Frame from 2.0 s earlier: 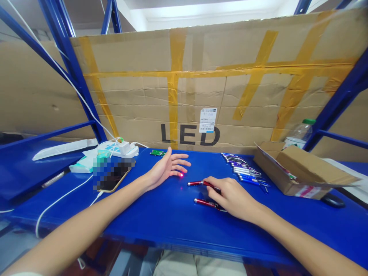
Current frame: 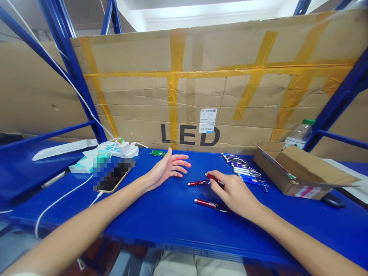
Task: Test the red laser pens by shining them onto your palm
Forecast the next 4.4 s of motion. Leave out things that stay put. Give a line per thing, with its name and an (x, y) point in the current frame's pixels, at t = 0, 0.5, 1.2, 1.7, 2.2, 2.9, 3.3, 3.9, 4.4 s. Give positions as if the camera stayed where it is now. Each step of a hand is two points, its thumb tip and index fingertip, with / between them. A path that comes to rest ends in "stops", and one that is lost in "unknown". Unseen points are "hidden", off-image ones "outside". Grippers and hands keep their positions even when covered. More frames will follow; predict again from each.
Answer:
red laser pen: (214, 179) (214, 179) (216, 177) (216, 177) (216, 177) (214, 179) (212, 181) (206, 193) (204, 196)
right hand: (210, 179)/(204, 178) (210, 179)/(204, 178) (211, 176)/(206, 175) (212, 177)/(206, 175) (211, 177)/(206, 176) (209, 179)/(204, 178) (208, 182)/(203, 183) (203, 195)/(203, 198) (205, 187)/(195, 185)

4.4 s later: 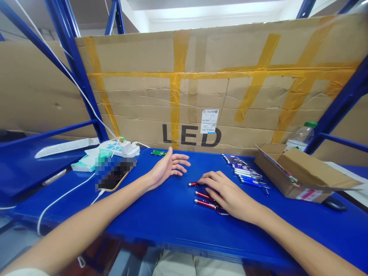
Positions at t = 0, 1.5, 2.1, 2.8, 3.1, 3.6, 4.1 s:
red laser pen: (197, 184) (212, 178) (210, 185) (207, 182) (209, 183) (209, 184) (212, 181)
left hand: (173, 145)/(189, 159) (172, 145)/(187, 156) (171, 144)/(187, 155) (172, 145)/(187, 155) (173, 145)/(186, 155) (171, 143)/(185, 149) (173, 145)/(187, 152)
right hand: (206, 188)/(196, 186) (209, 178)/(211, 185) (206, 184)/(209, 191) (204, 181)/(208, 190) (206, 182)/(211, 192) (206, 183)/(211, 194) (208, 181)/(210, 188)

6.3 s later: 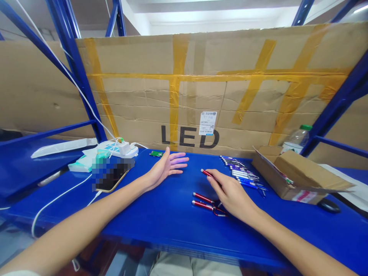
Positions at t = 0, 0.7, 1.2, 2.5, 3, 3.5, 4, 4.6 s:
red laser pen: (209, 176) (210, 175) (207, 179) (204, 188) (207, 179) (209, 176) (206, 181) (200, 190)
left hand: (170, 145)/(187, 154) (170, 146)/(184, 150) stops
right hand: (208, 177)/(201, 174) (209, 176)/(203, 176) (206, 179)/(199, 177) (202, 188)/(198, 192) (206, 180)/(201, 181) (208, 177)/(203, 177) (205, 182)/(199, 182) (199, 191)/(192, 191)

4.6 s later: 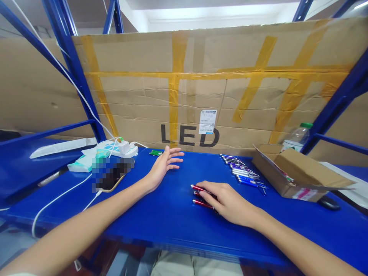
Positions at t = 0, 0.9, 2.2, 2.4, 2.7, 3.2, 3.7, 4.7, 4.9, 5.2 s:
red laser pen: (201, 195) (201, 195) (201, 195) (201, 195) (201, 195) (201, 195) (201, 195) (234, 193) (247, 191) (251, 187)
red laser pen: (201, 189) (206, 181) (210, 175) (211, 173) (211, 174) (210, 175) (205, 184) (233, 190) (247, 188) (250, 184)
red laser pen: (203, 204) (203, 204) (203, 204) (203, 204) (203, 204) (203, 204) (203, 204) (234, 197) (248, 194) (252, 191)
right hand: (200, 191)/(193, 191) (205, 183)/(198, 181) (208, 178)/(203, 174) (209, 177)/(206, 174) (210, 174)/(205, 174) (209, 175)/(203, 175) (205, 183)/(204, 188) (237, 198)/(234, 195) (253, 194)/(251, 193) (257, 189)/(250, 186)

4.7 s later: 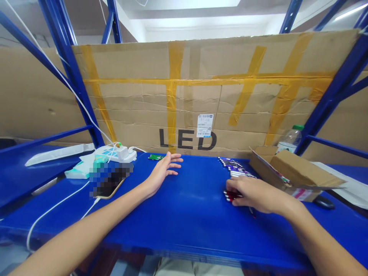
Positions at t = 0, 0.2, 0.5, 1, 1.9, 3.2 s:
red laser pen: (232, 195) (245, 193) (248, 190) (253, 192) stops
red laser pen: (232, 192) (245, 190) (248, 186) (252, 189) stops
red laser pen: (232, 199) (246, 196) (250, 193) (254, 195) stops
bunch of green laser pens: (155, 158) (155, 158) (155, 158) (155, 158) (162, 160) (192, 188)
left hand: (172, 150)/(181, 156) (173, 150)/(182, 156) (173, 150)/(182, 156) (165, 161)/(166, 154) (158, 160)/(160, 156) (189, 193)/(190, 185)
right hand: (235, 201)/(233, 198) (251, 196)/(249, 196) (255, 191)/(248, 188) (206, 192)/(210, 197) (206, 189)/(213, 195) (207, 191)/(208, 192)

